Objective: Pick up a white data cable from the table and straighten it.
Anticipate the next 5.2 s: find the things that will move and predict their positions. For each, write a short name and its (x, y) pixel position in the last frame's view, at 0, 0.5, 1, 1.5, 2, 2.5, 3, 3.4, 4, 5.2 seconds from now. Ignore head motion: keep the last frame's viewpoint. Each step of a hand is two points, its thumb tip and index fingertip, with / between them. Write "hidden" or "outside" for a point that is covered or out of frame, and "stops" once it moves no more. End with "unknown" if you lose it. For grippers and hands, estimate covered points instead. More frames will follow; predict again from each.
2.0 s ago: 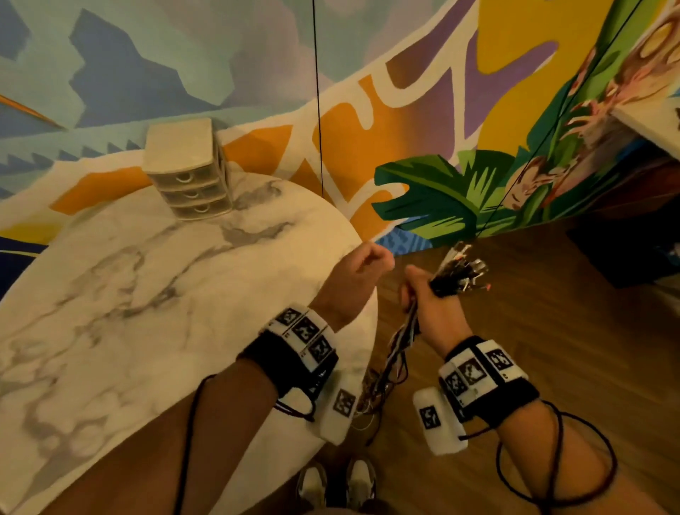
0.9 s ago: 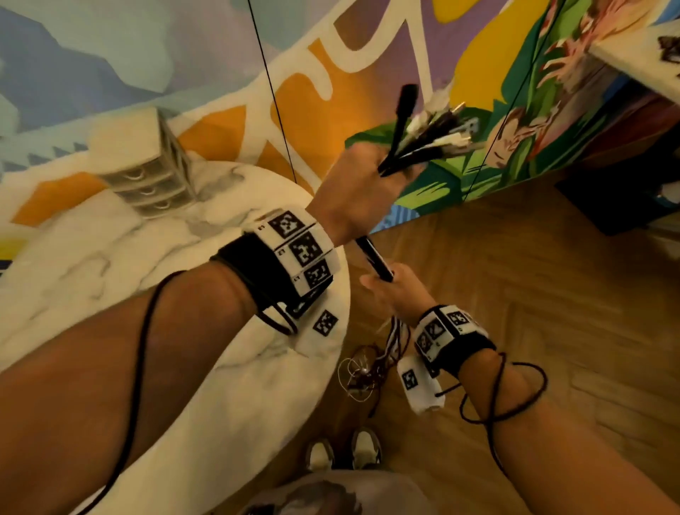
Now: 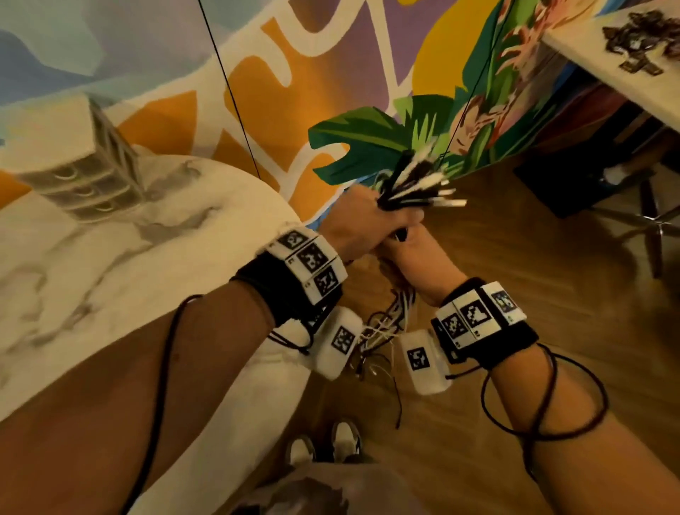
bundle of black and white data cables: (402, 223) (378, 181) (359, 162) (370, 235) (381, 222) (327, 243) (338, 255) (298, 277) (260, 291) (249, 316)
left hand: (417, 216)/(402, 230) (385, 133)/(370, 152) (360, 98)/(356, 110) (386, 201)/(389, 193) (329, 202)/(326, 220) (318, 122)/(308, 158) (359, 181)/(340, 203) (320, 215)/(318, 217) (279, 227)/(274, 235) (270, 250)/(269, 247)
right hand: (371, 243)/(377, 246) (388, 299)/(397, 313) (392, 309)/(409, 323) (389, 261)/(375, 243) (378, 252)/(381, 259) (384, 333)/(402, 321) (328, 292)/(348, 307) (328, 203)/(310, 203) (233, 143)/(200, 137) (223, 231)/(220, 228)

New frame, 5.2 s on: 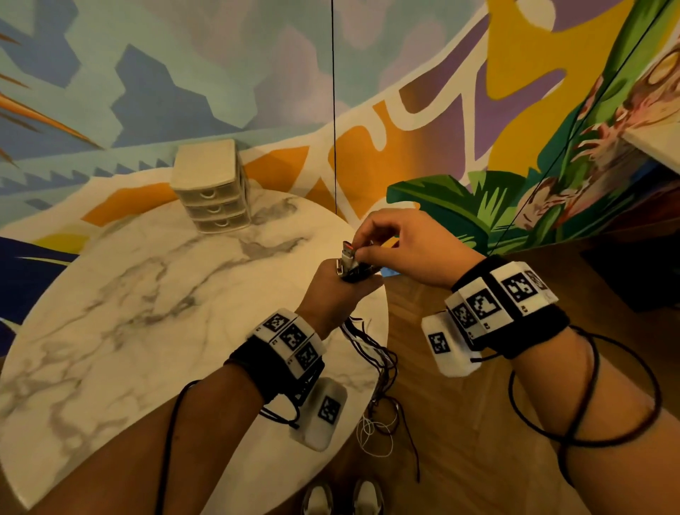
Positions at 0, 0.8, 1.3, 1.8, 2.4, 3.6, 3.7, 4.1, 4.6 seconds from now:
bundle of black and white data cables: (356, 324) (357, 327) (358, 329) (359, 335) (360, 340) (363, 333) (365, 337) (362, 339) (365, 344)
left hand: (377, 275)/(379, 272) (375, 281)/(373, 284) (380, 280)/(375, 280) (384, 285)/(385, 271) (384, 286)/(373, 259) (375, 279)/(378, 280) stops
right hand: (357, 251)/(355, 249) (354, 246)/(354, 251) (360, 239)/(357, 246) (350, 237)/(330, 252) (337, 250)/(325, 260) (345, 265)/(347, 248) (343, 268)/(345, 254) (346, 265)/(336, 240) (334, 258)/(325, 250)

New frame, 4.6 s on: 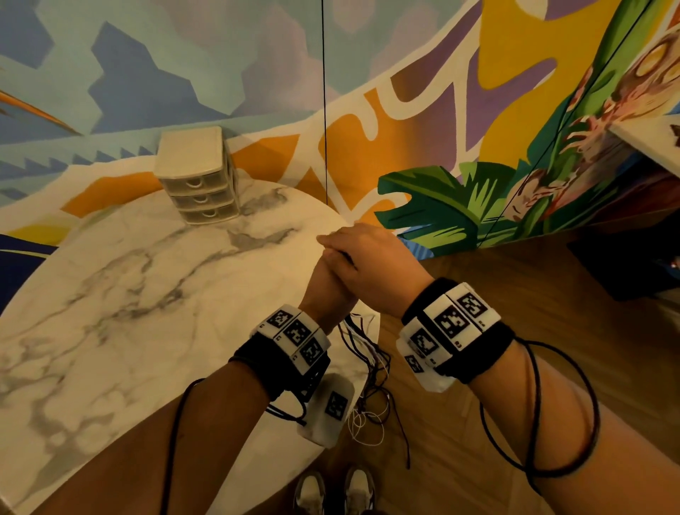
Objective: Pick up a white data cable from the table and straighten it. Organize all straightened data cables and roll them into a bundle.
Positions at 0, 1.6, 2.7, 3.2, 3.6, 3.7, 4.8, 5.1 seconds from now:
bundle of black and white data cables: (357, 334) (347, 339) (351, 255) (319, 245) (311, 247) (332, 257) (331, 248) (340, 230)
right hand: (326, 247)/(316, 239) (309, 249)/(306, 264) unknown

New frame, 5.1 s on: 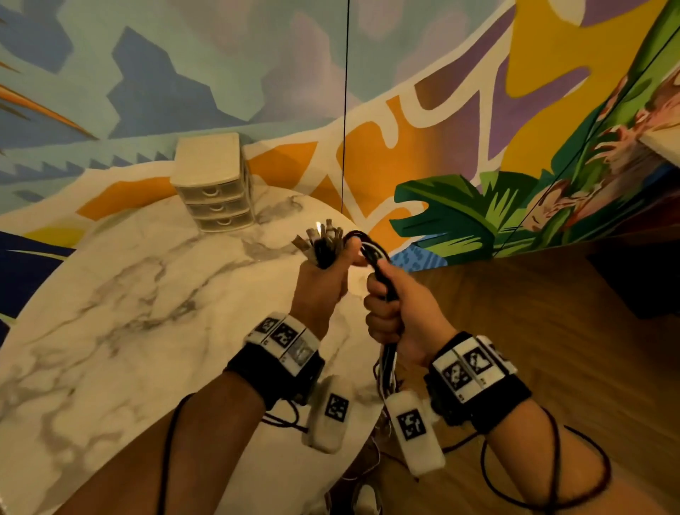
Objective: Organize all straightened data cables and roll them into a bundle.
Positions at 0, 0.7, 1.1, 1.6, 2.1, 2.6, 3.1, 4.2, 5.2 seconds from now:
bundle of black and white data cables: (367, 255) (353, 271) (342, 264) (325, 250) (330, 299) (354, 320) (330, 327) (299, 274) (368, 328)
left hand: (353, 240)/(358, 260) (370, 248)/(367, 246) (361, 250)/(354, 274) (325, 203)/(300, 248) (350, 316)/(307, 314) (366, 317)/(359, 309) (341, 292)/(333, 285) (286, 219)/(287, 249) (359, 382)/(340, 354)
right hand: (377, 263)/(383, 293) (346, 300)/(358, 316) (332, 305)/(362, 315) (361, 302)/(373, 307) (375, 330)/(391, 331) (447, 349)/(445, 348) (473, 378)/(483, 375) (342, 328)/(351, 331) (370, 289)/(400, 319)

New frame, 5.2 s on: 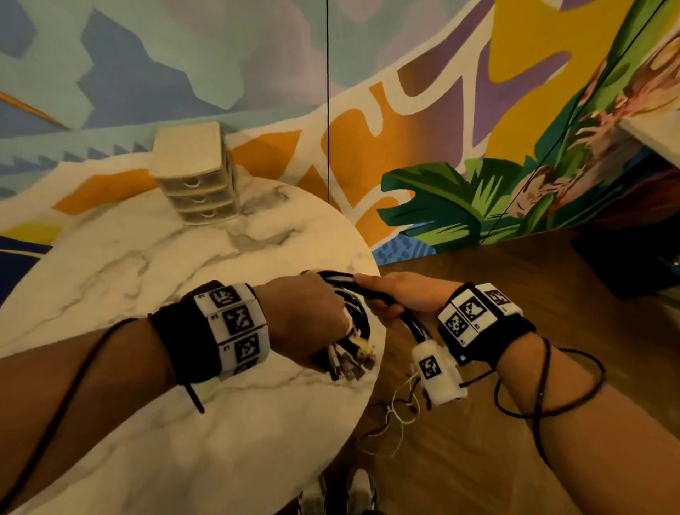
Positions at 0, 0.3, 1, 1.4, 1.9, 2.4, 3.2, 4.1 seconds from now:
bundle of black and white data cables: (353, 313) (358, 312) (339, 311) (335, 304) (323, 279) (331, 271) (318, 273) (333, 290)
left hand: (345, 365)/(326, 340) (343, 356)/(329, 337) (324, 353)/(311, 337) (339, 335)/(324, 324) (330, 287)/(320, 310) (335, 272)/(337, 291) (325, 258)/(336, 254) (345, 314)/(356, 297)
right hand: (354, 275)/(384, 303) (371, 260)/(395, 291) (353, 267)/(375, 292) (339, 276)/(360, 305) (345, 284)/(344, 303) (341, 293)/(351, 305) (295, 345)/(299, 352) (336, 303)/(350, 321)

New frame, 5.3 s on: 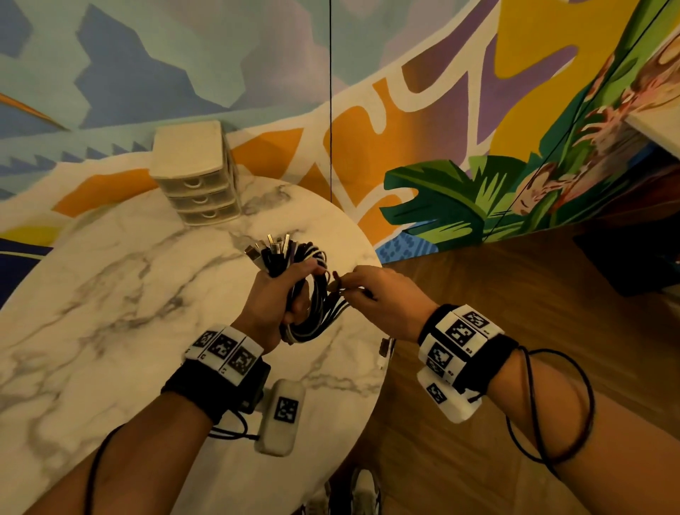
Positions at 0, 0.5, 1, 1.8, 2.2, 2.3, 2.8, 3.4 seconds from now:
bundle of black and white data cables: (306, 289) (305, 286) (319, 282) (311, 277) (313, 278) (314, 281) (359, 337) (334, 257)
left hand: (312, 260)/(323, 273) (308, 252)/(326, 263) (336, 265)/(340, 283) (326, 262)/(322, 284) (339, 272)/(323, 293) (335, 280)/(320, 303) (370, 399)/(374, 382) (337, 231)/(349, 249)
right hand: (342, 286)/(328, 287) (341, 294)/(361, 306) (330, 270)/(343, 284) (338, 288)/(335, 271) (333, 276)/(351, 283) (333, 279)/(366, 302) (367, 285)/(379, 295) (330, 361)/(333, 322)

